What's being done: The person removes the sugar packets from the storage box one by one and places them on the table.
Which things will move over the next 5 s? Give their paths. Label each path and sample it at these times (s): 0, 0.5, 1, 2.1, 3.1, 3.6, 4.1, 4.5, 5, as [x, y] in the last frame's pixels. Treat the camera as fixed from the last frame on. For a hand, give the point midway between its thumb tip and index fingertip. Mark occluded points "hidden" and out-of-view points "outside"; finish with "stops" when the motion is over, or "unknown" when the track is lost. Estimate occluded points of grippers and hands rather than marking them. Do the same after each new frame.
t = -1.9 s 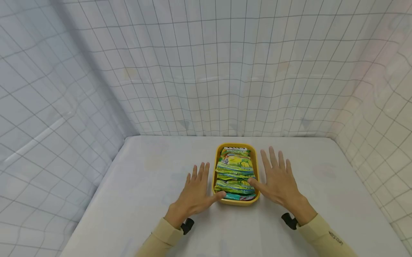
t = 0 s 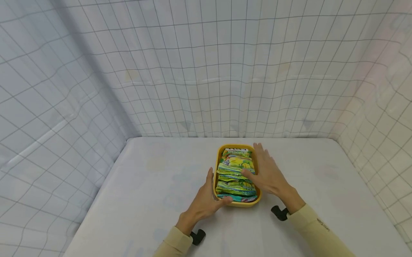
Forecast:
right hand: [242, 157] [239, 155] [238, 152] [237, 150] [238, 157] [236, 157] [237, 157] [238, 157] [242, 156]

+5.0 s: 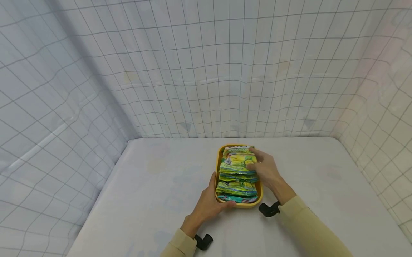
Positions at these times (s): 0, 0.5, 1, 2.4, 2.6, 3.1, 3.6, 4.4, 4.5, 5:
light green Fox's candy packet: [239, 160] [249, 156] [261, 154] [278, 161] [277, 161] [275, 163] [274, 165] stops
right hand: [242, 157] [252, 152] [265, 151] [280, 158] [280, 159] [276, 160] [276, 163] [274, 161] [274, 160] [274, 157]

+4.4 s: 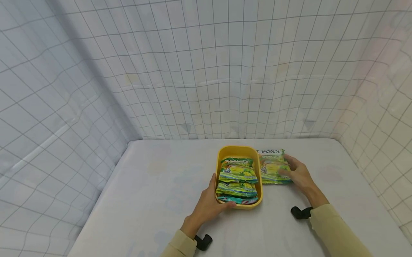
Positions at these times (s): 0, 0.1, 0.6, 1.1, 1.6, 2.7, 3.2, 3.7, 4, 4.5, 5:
right hand: [274, 162] [274, 161] [274, 158] [266, 154] [259, 152] [245, 148] [239, 151] [235, 154] [234, 155] [234, 162] [233, 164]

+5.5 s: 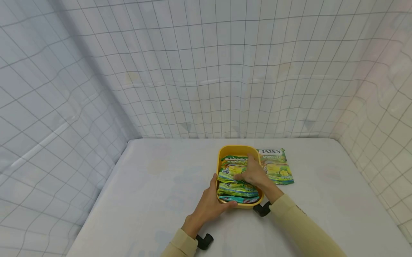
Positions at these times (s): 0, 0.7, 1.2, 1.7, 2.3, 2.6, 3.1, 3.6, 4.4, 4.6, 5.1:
green Fox's candy packet: [235, 169] [235, 169] [235, 168] [237, 165] [239, 164] [241, 164] [246, 164] [251, 163] [264, 161] [269, 160] [276, 160]
right hand: [234, 164] [233, 165] [234, 161] [235, 161] [239, 160] [241, 159] [246, 159] [251, 158] [265, 155] [270, 154] [279, 156]

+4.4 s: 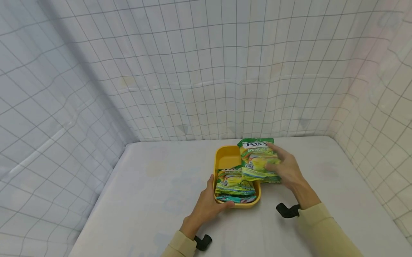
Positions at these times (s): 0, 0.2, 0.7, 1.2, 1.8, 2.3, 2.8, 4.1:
green Fox's candy packet: [259, 161] [264, 159] [272, 159] [282, 159] [293, 159] [299, 161] [302, 163] [302, 165]
right hand: [260, 154] [266, 153] [274, 155] [285, 156] [294, 156] [300, 158] [302, 160] [305, 158]

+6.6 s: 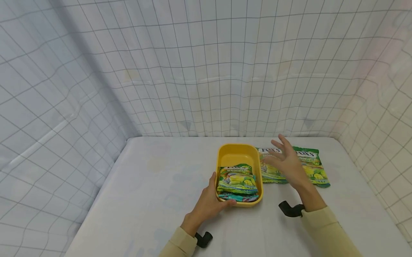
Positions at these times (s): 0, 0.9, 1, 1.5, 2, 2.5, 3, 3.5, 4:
right hand: [265, 144] [249, 150] [248, 152] [239, 159] [235, 164] [237, 168] [237, 170] stops

